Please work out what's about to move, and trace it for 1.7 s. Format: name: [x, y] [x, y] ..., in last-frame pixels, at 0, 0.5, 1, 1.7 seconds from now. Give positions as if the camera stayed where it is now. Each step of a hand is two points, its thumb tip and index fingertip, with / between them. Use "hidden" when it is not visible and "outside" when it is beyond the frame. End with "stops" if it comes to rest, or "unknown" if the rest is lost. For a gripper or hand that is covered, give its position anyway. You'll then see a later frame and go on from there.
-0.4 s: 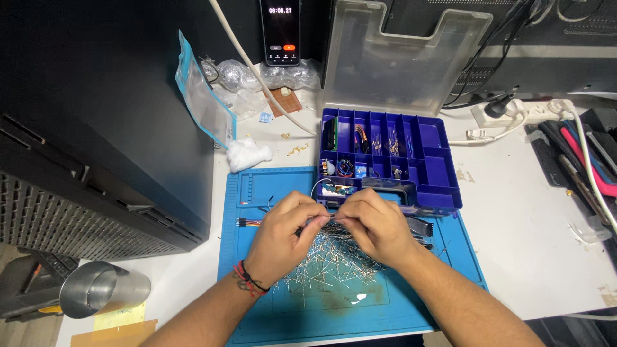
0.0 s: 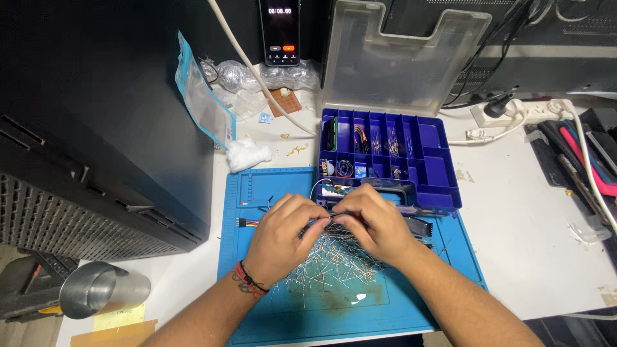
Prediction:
right hand: [336, 214]/[335, 212] [340, 213]/[339, 215] [340, 217]/[336, 202] [337, 213]/[329, 197]

